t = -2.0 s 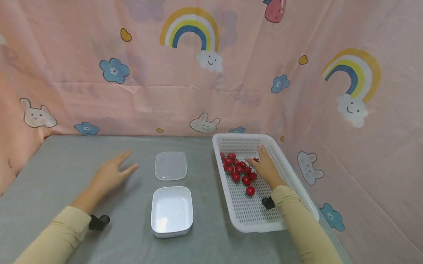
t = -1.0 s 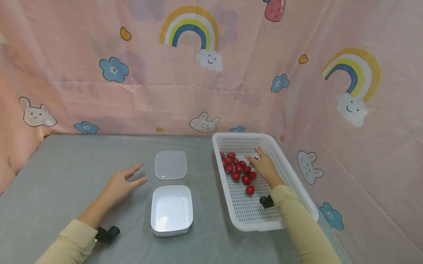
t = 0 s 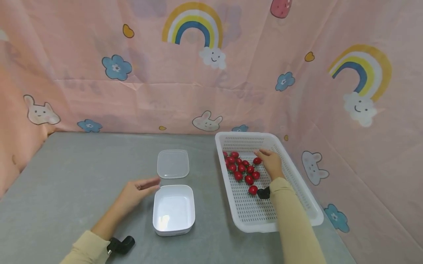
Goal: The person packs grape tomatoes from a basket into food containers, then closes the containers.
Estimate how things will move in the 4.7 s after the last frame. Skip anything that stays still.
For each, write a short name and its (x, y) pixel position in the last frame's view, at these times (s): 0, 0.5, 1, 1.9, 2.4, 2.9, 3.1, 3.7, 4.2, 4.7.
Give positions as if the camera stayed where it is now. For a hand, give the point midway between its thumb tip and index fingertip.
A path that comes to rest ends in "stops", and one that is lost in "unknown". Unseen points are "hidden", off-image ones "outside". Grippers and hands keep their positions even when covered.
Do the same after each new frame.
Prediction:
red grape tomato: (257, 161) (257, 161) (257, 161) (254, 158) (254, 158) (254, 156) (253, 153) (249, 143) (243, 139) (235, 139)
right hand: (263, 150) (264, 151) (264, 152) (261, 157) (260, 157) (259, 156) (260, 152) (256, 142) (250, 138) (242, 138)

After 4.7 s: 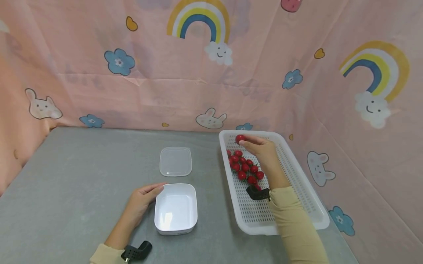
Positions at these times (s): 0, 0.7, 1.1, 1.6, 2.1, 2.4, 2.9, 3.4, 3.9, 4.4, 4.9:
red grape tomato: (240, 139) (220, 145) (209, 152) (199, 158) (191, 167) (186, 172) (176, 185) (170, 195) (168, 197) stops
right hand: (247, 138) (228, 143) (216, 151) (207, 157) (199, 165) (194, 171) (182, 185) (175, 194) (173, 197) stops

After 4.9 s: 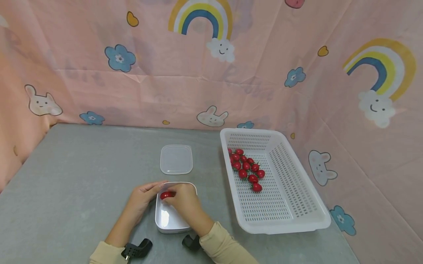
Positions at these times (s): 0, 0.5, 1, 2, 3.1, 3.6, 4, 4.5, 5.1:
red grape tomato: (250, 161) (250, 161) (250, 161) (250, 161) (250, 161) (250, 161) (250, 161) (250, 160) (249, 150)
right hand: (171, 197) (175, 189) (183, 174) (227, 145) (258, 145) (259, 152) (258, 155) (255, 158) (255, 148)

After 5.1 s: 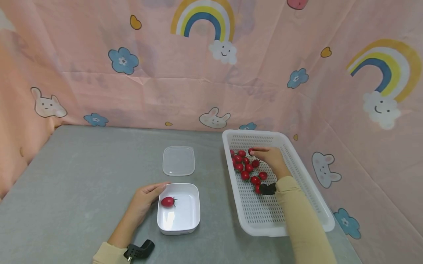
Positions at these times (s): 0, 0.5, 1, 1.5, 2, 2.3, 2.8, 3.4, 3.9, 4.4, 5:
red grape tomato: (251, 152) (244, 144) (230, 144) (217, 148) (202, 158) (196, 164) (190, 170) (182, 181) (177, 190) (172, 193) (172, 194)
right hand: (257, 150) (250, 142) (237, 142) (223, 146) (209, 157) (203, 161) (196, 168) (188, 179) (181, 188) (177, 192) (175, 194)

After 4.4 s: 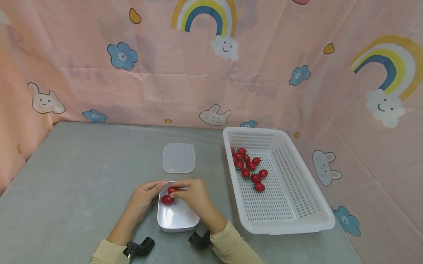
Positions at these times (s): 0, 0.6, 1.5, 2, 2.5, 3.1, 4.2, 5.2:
right hand: (177, 190) (176, 192) (180, 176) (201, 155) (238, 132) (250, 136) (248, 147) (248, 142)

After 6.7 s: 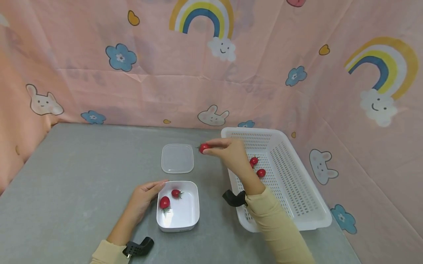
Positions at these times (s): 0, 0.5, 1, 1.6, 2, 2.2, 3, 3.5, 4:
red grape tomato: (204, 148) (189, 165) (186, 171) (178, 186) (172, 191) (171, 193) (175, 201) stops
right hand: (211, 147) (196, 163) (193, 169) (184, 185) (178, 190) (177, 192) (177, 191) (177, 187) (188, 172)

